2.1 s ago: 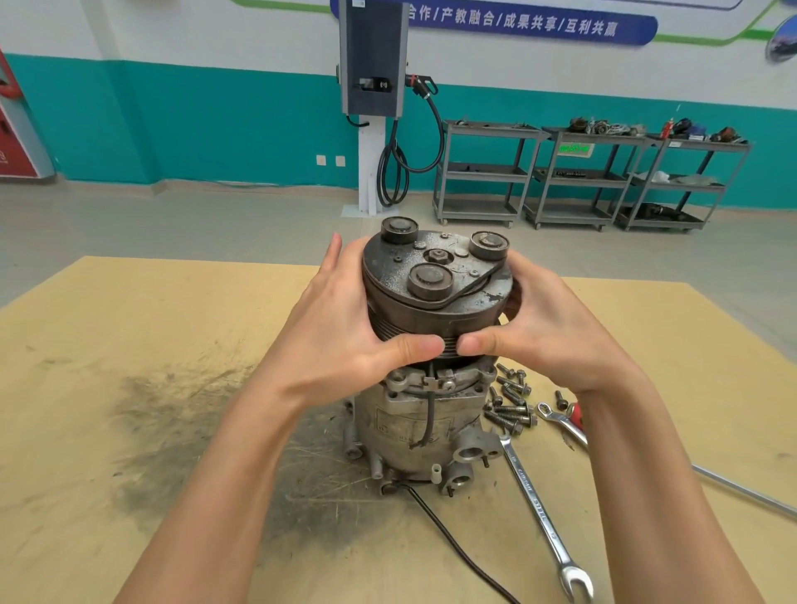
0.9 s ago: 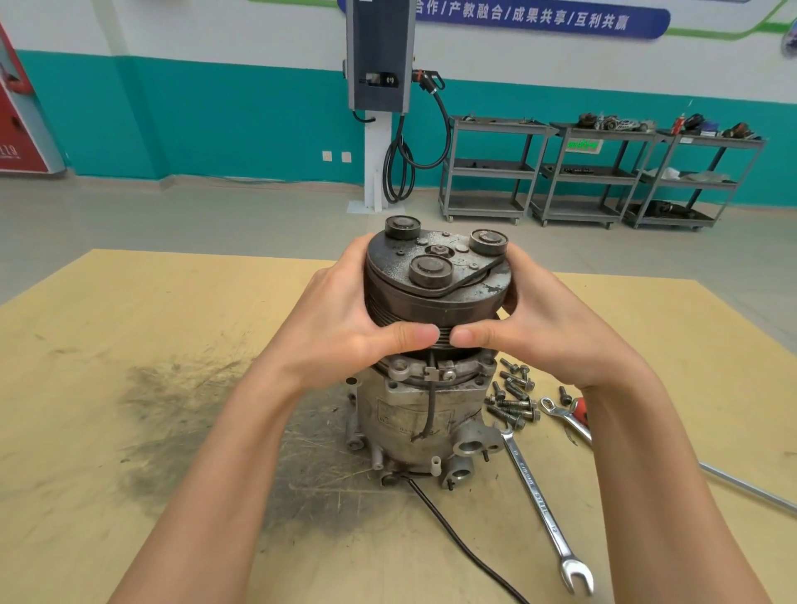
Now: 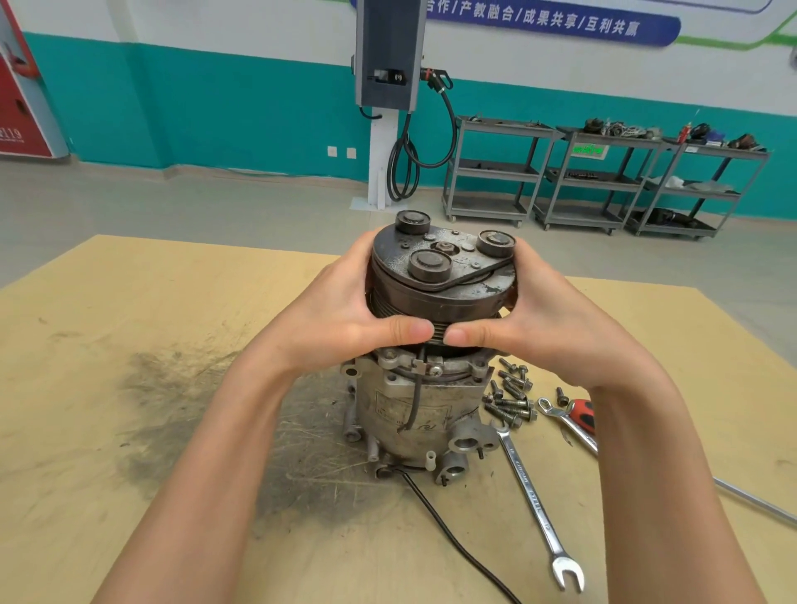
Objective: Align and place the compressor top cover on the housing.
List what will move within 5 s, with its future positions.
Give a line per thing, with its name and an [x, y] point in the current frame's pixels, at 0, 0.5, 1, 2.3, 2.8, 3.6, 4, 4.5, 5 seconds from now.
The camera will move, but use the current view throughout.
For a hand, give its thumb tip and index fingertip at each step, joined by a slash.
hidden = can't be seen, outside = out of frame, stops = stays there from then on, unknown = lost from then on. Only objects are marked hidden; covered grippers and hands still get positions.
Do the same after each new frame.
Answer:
left hand: [455, 318]/[417, 238] [453, 328]/[417, 231] [457, 328]/[420, 229] [456, 324]/[417, 225] [440, 329]/[414, 240] [459, 342]/[412, 223] [475, 367]/[409, 229] [473, 389]/[373, 227] [458, 375]/[361, 273]
right hand: [443, 343]/[452, 248] [454, 330]/[459, 252] [456, 322]/[457, 249] [460, 336]/[462, 243] [441, 338]/[455, 241] [473, 320]/[471, 214] [480, 286]/[449, 238] [430, 329]/[488, 169] [400, 322]/[376, 209]

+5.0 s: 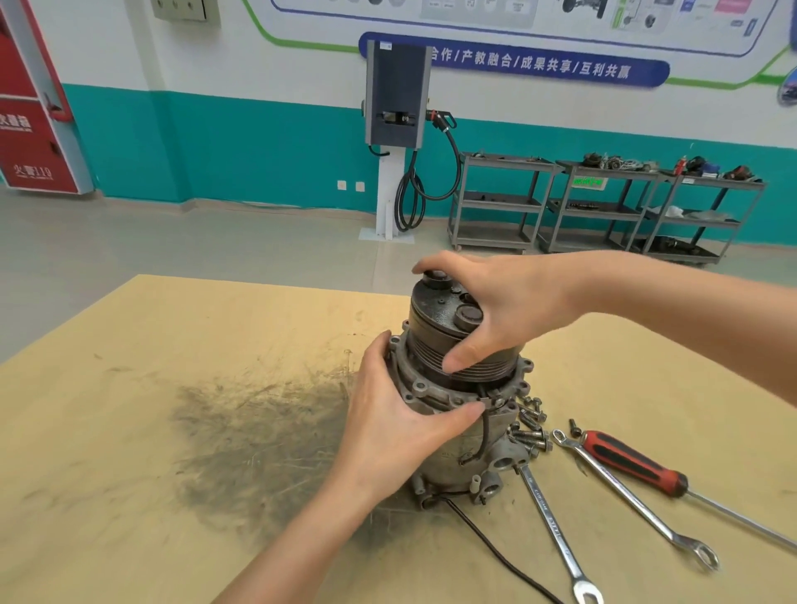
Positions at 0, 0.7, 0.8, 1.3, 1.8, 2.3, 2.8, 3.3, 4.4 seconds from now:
silver compressor housing: [455, 448] [446, 450] [446, 450] [444, 446] [450, 450] [454, 452] [439, 439] stops
left hand: [487, 412]/[395, 319] [446, 391]/[389, 311] [446, 389]/[392, 312] [416, 359]/[376, 310] [465, 437]/[397, 312] [470, 425]/[399, 311] [448, 415]/[411, 303] [448, 424]/[404, 306] [450, 413]/[400, 307]
right hand: [437, 367]/[409, 265] [440, 349]/[411, 262] [440, 350]/[409, 261] [445, 352]/[413, 260] [443, 362]/[431, 260] [411, 347]/[437, 280] [435, 347]/[422, 269] [421, 340]/[499, 238] [437, 373]/[404, 266]

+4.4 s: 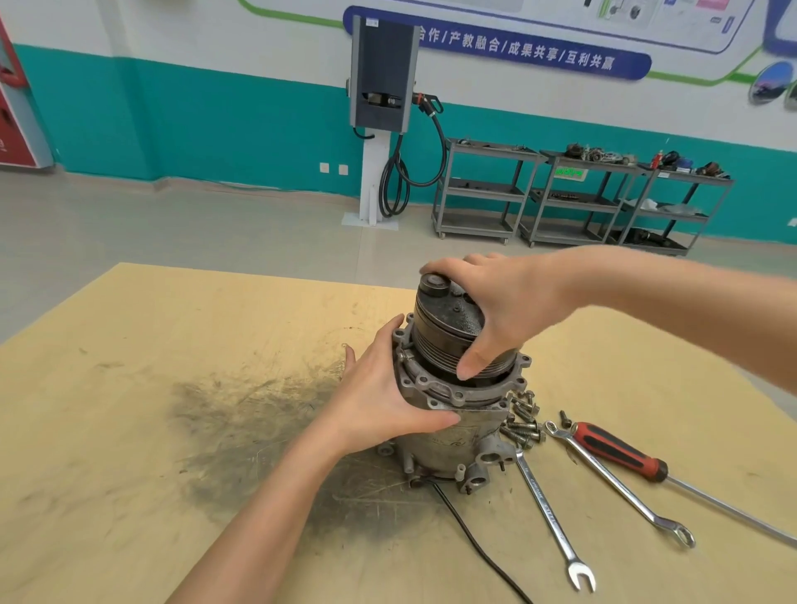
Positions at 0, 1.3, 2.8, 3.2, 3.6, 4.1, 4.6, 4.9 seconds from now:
left hand: [461, 414]/[406, 306] [464, 416]/[402, 295] [477, 399]/[413, 305] [456, 378]/[415, 306] [447, 371]/[413, 311] [442, 365]/[405, 308] [417, 338]/[411, 309] [410, 340]/[407, 312]
right hand: [451, 376]/[412, 267] [474, 349]/[412, 278] [484, 366]/[411, 298] [487, 363]/[413, 296] [483, 361]/[412, 293] [477, 364]/[413, 293] [456, 352]/[486, 236] [481, 319]/[512, 258]

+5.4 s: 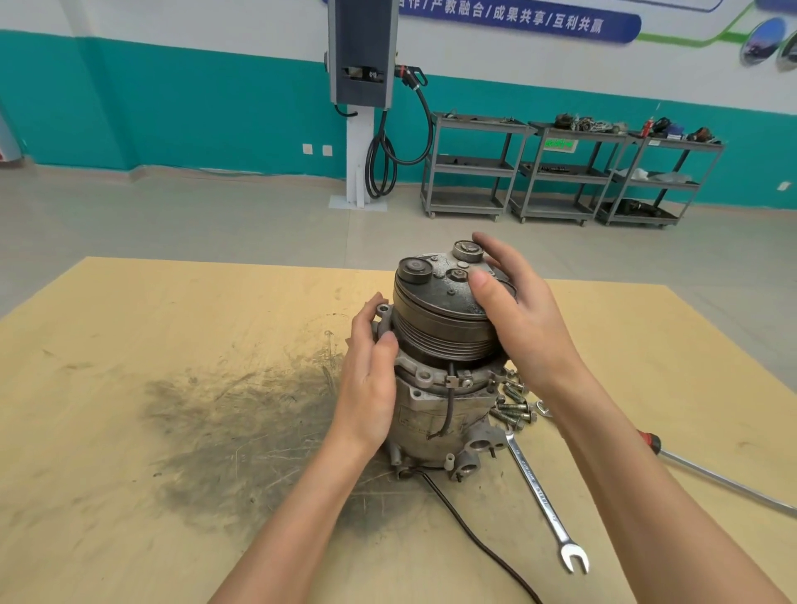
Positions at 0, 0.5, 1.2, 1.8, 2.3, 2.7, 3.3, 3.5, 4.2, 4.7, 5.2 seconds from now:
left hand: [392, 326]/[381, 294] [385, 317]/[387, 293] [372, 312]/[391, 294] [365, 317]/[389, 297] [398, 313]/[378, 269] [424, 390]/[387, 305] [418, 350]/[378, 293] [410, 346]/[373, 295] [406, 350]/[371, 298] [400, 342]/[372, 303] [405, 343]/[366, 303]
right hand: [469, 272]/[470, 233] [471, 272]/[471, 232] [476, 274]/[468, 232] [480, 277]/[466, 233] [479, 297]/[458, 206] [458, 366]/[388, 259] [437, 347]/[393, 265] [435, 348]/[396, 268] [434, 353]/[396, 266] [428, 340]/[398, 260] [426, 348]/[388, 266]

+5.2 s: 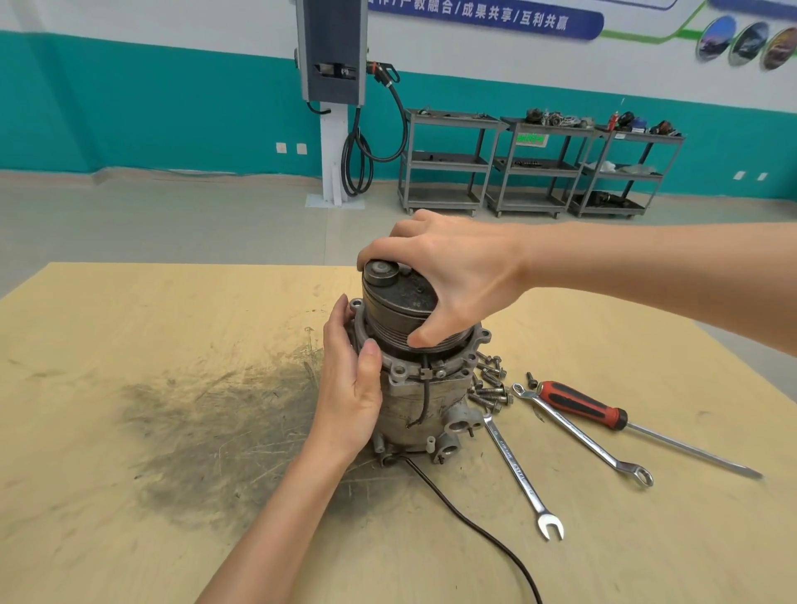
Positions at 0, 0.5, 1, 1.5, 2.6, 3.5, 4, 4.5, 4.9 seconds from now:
left hand: [380, 331]/[343, 296] [373, 332]/[332, 291] [380, 326]/[328, 285] [322, 295]/[369, 293] [394, 354]/[360, 287] [397, 360]/[349, 290] [391, 345]/[339, 281] [398, 350]/[345, 281] [365, 302]/[357, 266]
right hand: [400, 335]/[362, 259] [398, 329]/[364, 260] [405, 331]/[368, 256] [412, 331]/[368, 261] [412, 334]/[364, 254] [420, 331]/[361, 262] [419, 326]/[367, 255] [405, 324]/[369, 249] [397, 320]/[378, 246]

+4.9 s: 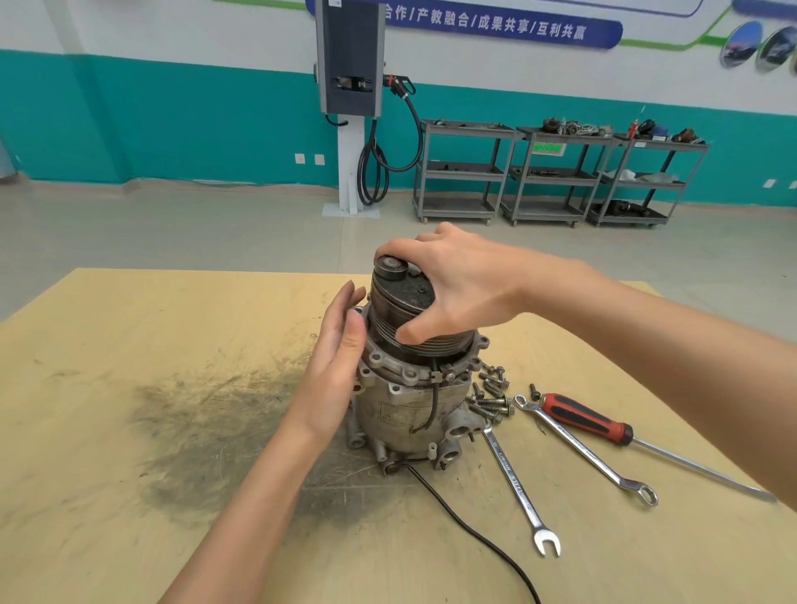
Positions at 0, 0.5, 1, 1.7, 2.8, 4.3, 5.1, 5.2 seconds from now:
left hand: [358, 310]/[356, 275] [329, 308]/[338, 288] [330, 315]/[337, 289] [359, 334]/[345, 294] [382, 366]/[367, 291] [377, 341]/[358, 307] [421, 331]/[400, 283] [421, 320]/[398, 283]
right hand: [391, 328]/[376, 255] [388, 327]/[379, 257] [386, 334]/[373, 260] [357, 317]/[366, 252] [469, 292]/[435, 265] [510, 263]/[525, 239] [446, 310]/[446, 241] [428, 322]/[439, 247]

